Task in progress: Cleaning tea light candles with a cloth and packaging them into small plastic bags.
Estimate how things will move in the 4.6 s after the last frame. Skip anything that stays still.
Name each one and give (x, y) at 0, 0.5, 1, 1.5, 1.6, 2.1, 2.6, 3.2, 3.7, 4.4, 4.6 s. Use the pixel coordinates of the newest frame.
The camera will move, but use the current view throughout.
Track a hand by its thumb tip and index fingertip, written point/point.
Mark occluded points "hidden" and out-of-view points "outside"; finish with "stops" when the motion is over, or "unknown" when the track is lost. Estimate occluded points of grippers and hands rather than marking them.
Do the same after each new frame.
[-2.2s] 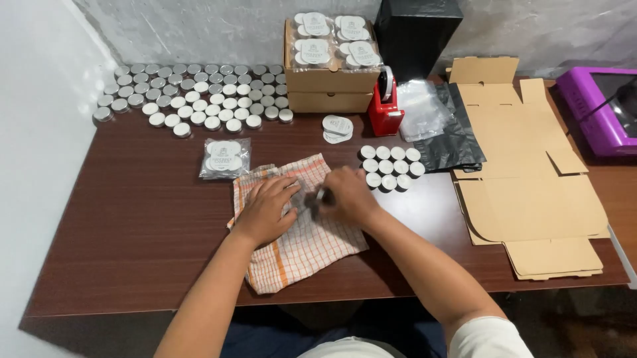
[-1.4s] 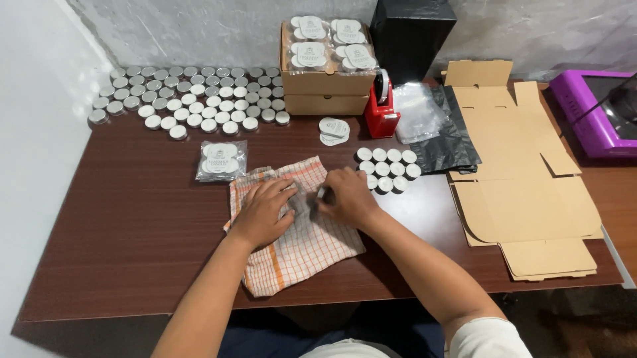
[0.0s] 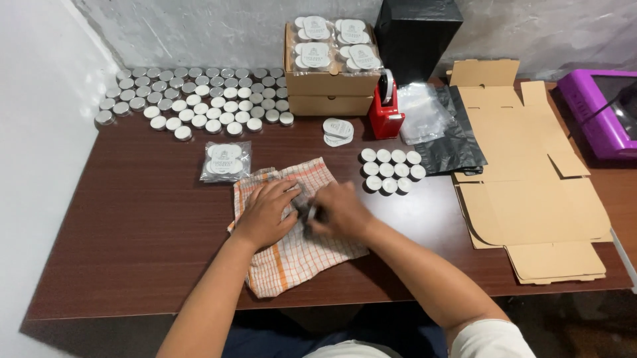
tea light candle: (313, 214) (329, 193) (309, 230) (302, 253) (313, 211) (324, 195) (303, 248) (320, 200) (300, 259) (323, 214) (318, 218)
left hand: (297, 213)/(299, 193) (298, 214)/(299, 193) (298, 214)/(299, 193) (298, 214)/(300, 193) (297, 214)/(299, 193) (298, 216)/(299, 193) (297, 214)/(302, 192) (296, 215)/(301, 192) (296, 216)/(302, 194) (312, 260)/(305, 194) (310, 265)/(306, 194)
right hand: (308, 225)/(313, 208) (326, 204)/(330, 188) (306, 244)/(309, 225) (301, 267)/(303, 247) (312, 226)/(314, 206) (321, 205)/(326, 190) (301, 262)/(304, 244) (315, 211)/(324, 195) (301, 273)/(304, 254) (321, 228)/(325, 209) (314, 232)/(317, 214)

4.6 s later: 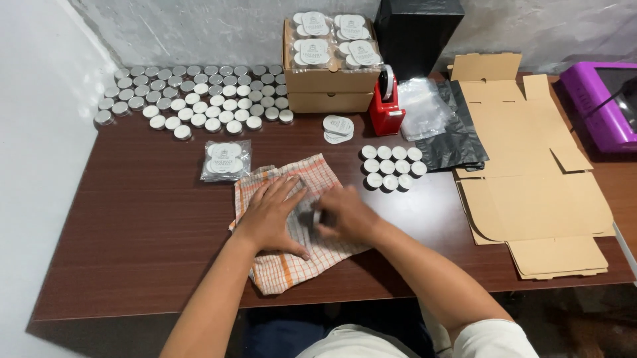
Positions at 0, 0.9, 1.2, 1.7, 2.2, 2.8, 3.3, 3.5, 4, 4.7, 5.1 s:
tea light candle: (318, 216) (323, 212) (332, 195) (317, 239) (350, 188) (361, 191) (363, 196) (362, 197) (361, 197) (329, 219) (334, 198)
right hand: (314, 230)/(317, 212) (322, 226)/(319, 209) (329, 205)/(329, 191) (314, 252)/(310, 238) (360, 179)/(337, 177) (370, 175)/(348, 190) (372, 186)/(351, 194) (372, 188)/(350, 193) (374, 190)/(353, 193) (326, 229)/(319, 214) (333, 208)/(333, 192)

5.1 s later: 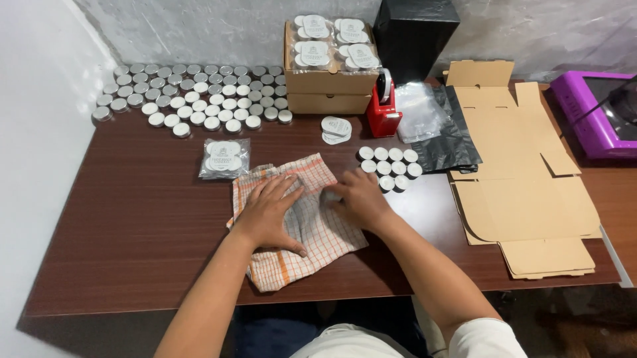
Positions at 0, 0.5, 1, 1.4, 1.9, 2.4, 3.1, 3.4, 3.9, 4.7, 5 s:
orange checkered cloth: (298, 223) (298, 223) (298, 223) (296, 222) (225, 244) (184, 239) (184, 242) (176, 242) stops
tea light candle: (330, 197) (430, 179) (418, 183) stops
small clear plastic bag: (420, 111) (420, 111) (420, 111) (420, 111) (420, 111) (418, 107) (447, 101) (356, 182) (320, 173) (314, 171) (315, 168)
left hand: (309, 258)/(303, 190) (310, 257)/(302, 191) (308, 258)/(301, 192) (324, 266)/(309, 209) (229, 285)/(237, 230) (183, 278)/(192, 228) (182, 274)/(185, 222) (289, 228)/(269, 170) (319, 190)/(318, 185) (333, 198)/(284, 149) (324, 196)/(322, 188)
right hand: (329, 207)/(329, 191) (421, 185)/(433, 172) (422, 183)/(432, 175) (416, 158)/(422, 161) (421, 152)/(431, 161) (419, 137)/(407, 123) (473, 108)/(463, 107) (370, 164)/(359, 164) (341, 177)/(347, 156) (332, 190)/(332, 186) (334, 190)/(332, 185)

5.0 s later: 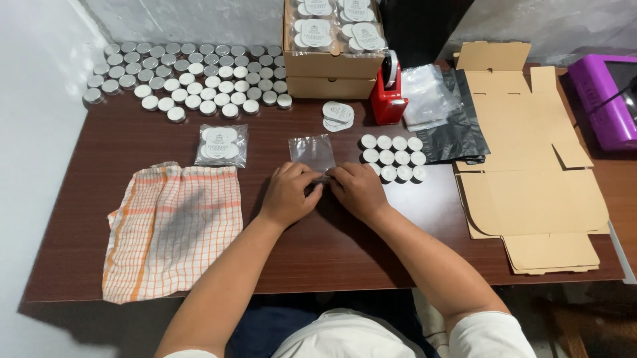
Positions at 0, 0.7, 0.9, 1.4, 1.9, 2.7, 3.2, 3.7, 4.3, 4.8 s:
tea light candle: (374, 170) (373, 172) (370, 171) (332, 199) (325, 185) (316, 171) stops
tea light candle: (370, 155) (370, 155) (370, 155) (370, 155) (370, 155) (366, 155) (353, 175) (324, 185) (312, 173) (312, 173)
right hand: (333, 179)/(331, 175) (372, 173)/(374, 165) (371, 178)/(374, 171) (331, 207)/(333, 197) (330, 194)/(337, 183) (364, 173)/(364, 159) (352, 183)/(353, 175) (331, 194)/(333, 189) (335, 188)/(340, 180) (345, 184)/(348, 177)

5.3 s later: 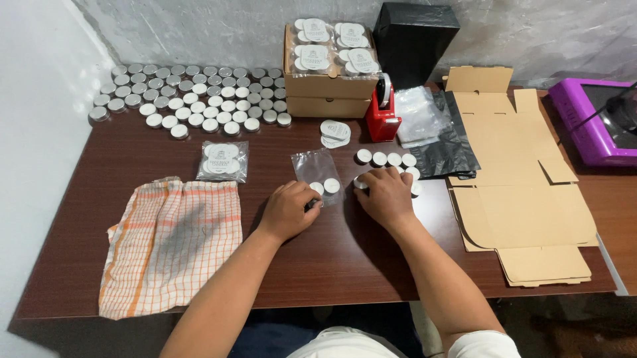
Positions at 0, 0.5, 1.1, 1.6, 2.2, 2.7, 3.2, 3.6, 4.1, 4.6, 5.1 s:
tea light candle: (361, 183) (336, 202) (335, 191) (322, 173) stops
tea light candle: (386, 187) (386, 187) (386, 187) (380, 189) (371, 192) (338, 202) (320, 189) (309, 181) stops
right hand: (358, 193)/(361, 181) (333, 213)/(339, 200) (339, 204)/(344, 196) (353, 199)/(356, 183) (367, 207)/(368, 185) (338, 216)/(338, 198) (328, 201)/(335, 196) (335, 200)/(347, 200) (322, 214)/(330, 192) (320, 223)/(322, 198) (312, 232)/(315, 197)

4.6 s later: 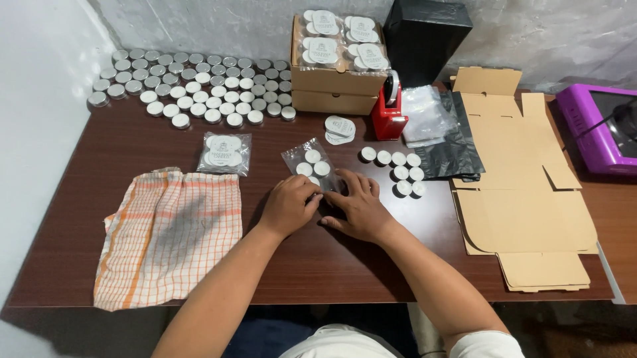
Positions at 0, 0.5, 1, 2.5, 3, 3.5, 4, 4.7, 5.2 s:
small clear plastic bag: (311, 165) (315, 168) (316, 170) (318, 174) (319, 174) (320, 175) (317, 173) (315, 172) (313, 168)
white printed label card: (339, 126) (339, 126) (339, 126) (339, 126) (336, 126) (341, 127) (349, 188) (331, 197) (320, 177)
left hand: (318, 195)/(320, 193) (319, 195)/(320, 193) (321, 201)/(326, 199) (306, 203)/(312, 193) (321, 211)/(317, 196) (323, 211)/(318, 198) (327, 214)/(321, 194) (318, 196)/(319, 191) (317, 195)/(320, 192)
right hand: (321, 221)/(324, 195) (313, 230)/(317, 195) (312, 227)/(317, 190) (352, 193)/(342, 177) (342, 138)/(340, 123) (345, 136)/(347, 140) (361, 189)/(358, 186) (333, 201)/(337, 204) (328, 194)/(333, 195)

